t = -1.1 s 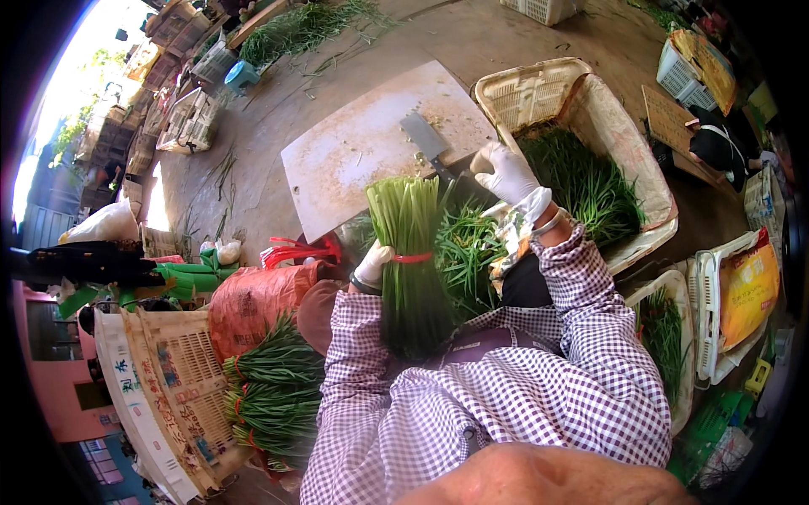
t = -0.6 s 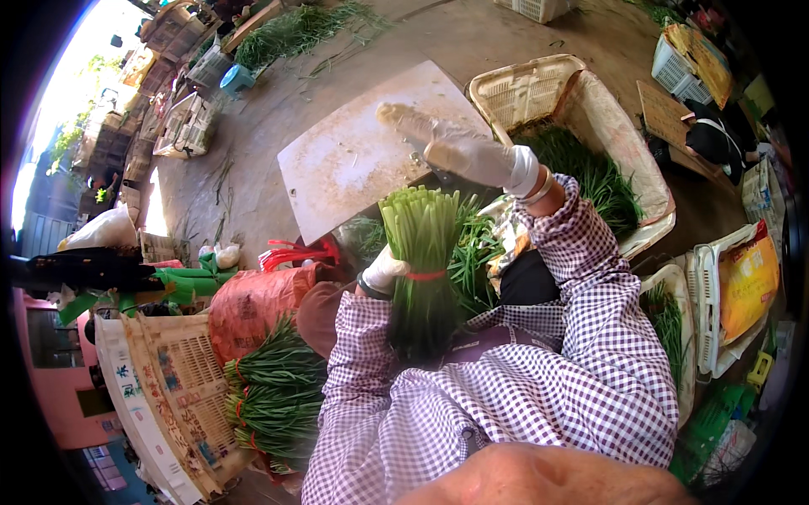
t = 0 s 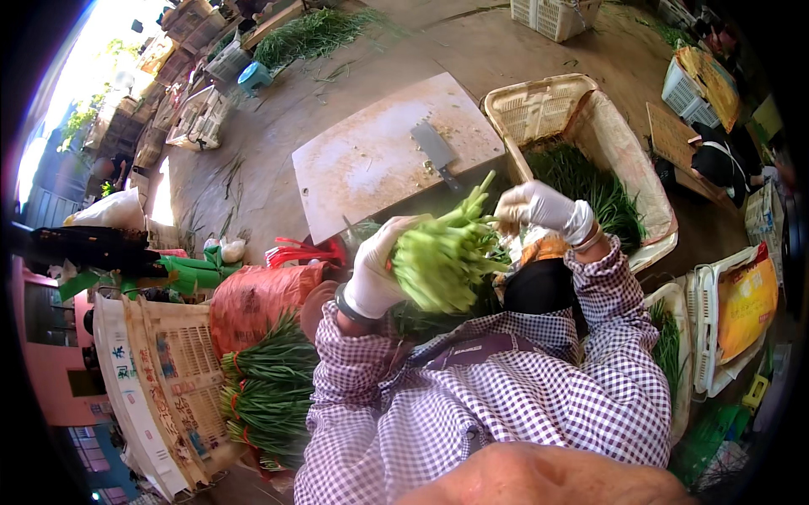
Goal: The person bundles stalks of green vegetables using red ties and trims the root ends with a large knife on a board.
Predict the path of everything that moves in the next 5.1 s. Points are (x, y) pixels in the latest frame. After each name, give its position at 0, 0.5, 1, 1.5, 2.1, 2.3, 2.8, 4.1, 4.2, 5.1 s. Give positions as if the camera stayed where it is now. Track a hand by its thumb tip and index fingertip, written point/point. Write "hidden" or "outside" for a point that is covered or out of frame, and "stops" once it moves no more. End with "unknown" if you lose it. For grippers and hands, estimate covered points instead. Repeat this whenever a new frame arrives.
bundle of green chives with red tie: (442, 265) (444, 214) (421, 216) (407, 224) (433, 221) (435, 220) (437, 222) (432, 251) (432, 251) (426, 256)
left hand: (441, 278)/(426, 219) (435, 275)/(402, 242) (402, 232)/(414, 224) (413, 226)/(418, 219) (427, 227)/(435, 221) (418, 229)/(429, 225) (418, 231)/(432, 227) (442, 261)/(446, 249) (442, 261)/(447, 249) (411, 259)/(422, 252)
right hand: (500, 215)/(498, 224) (460, 216)/(453, 231) (438, 227)/(434, 215) (436, 270)/(450, 210) (444, 254)/(440, 239) (449, 234)/(448, 224) (452, 231)/(449, 220) (424, 232)/(424, 221) (424, 232)/(425, 222) (465, 160)/(464, 152)

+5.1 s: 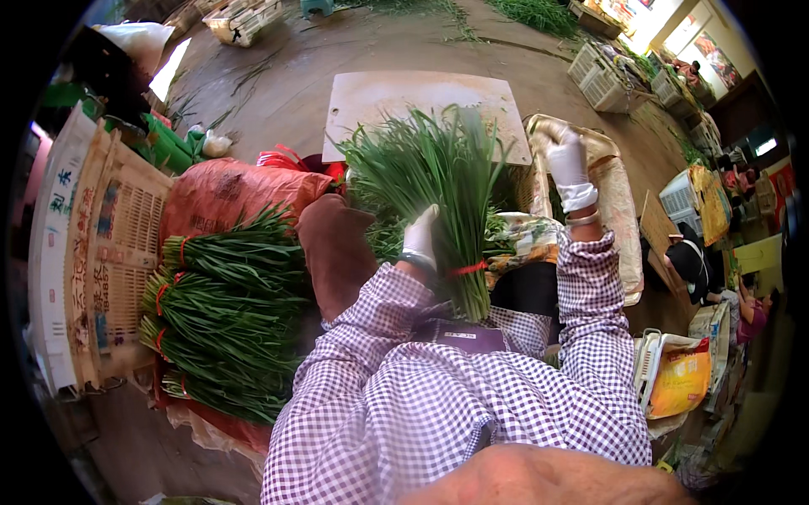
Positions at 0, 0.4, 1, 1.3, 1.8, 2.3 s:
right hand: (530, 140)/(531, 134) (455, 182)/(451, 171) (454, 184)/(444, 171) (454, 184)/(452, 177) (491, 148)/(494, 139) (463, 195)/(486, 163)

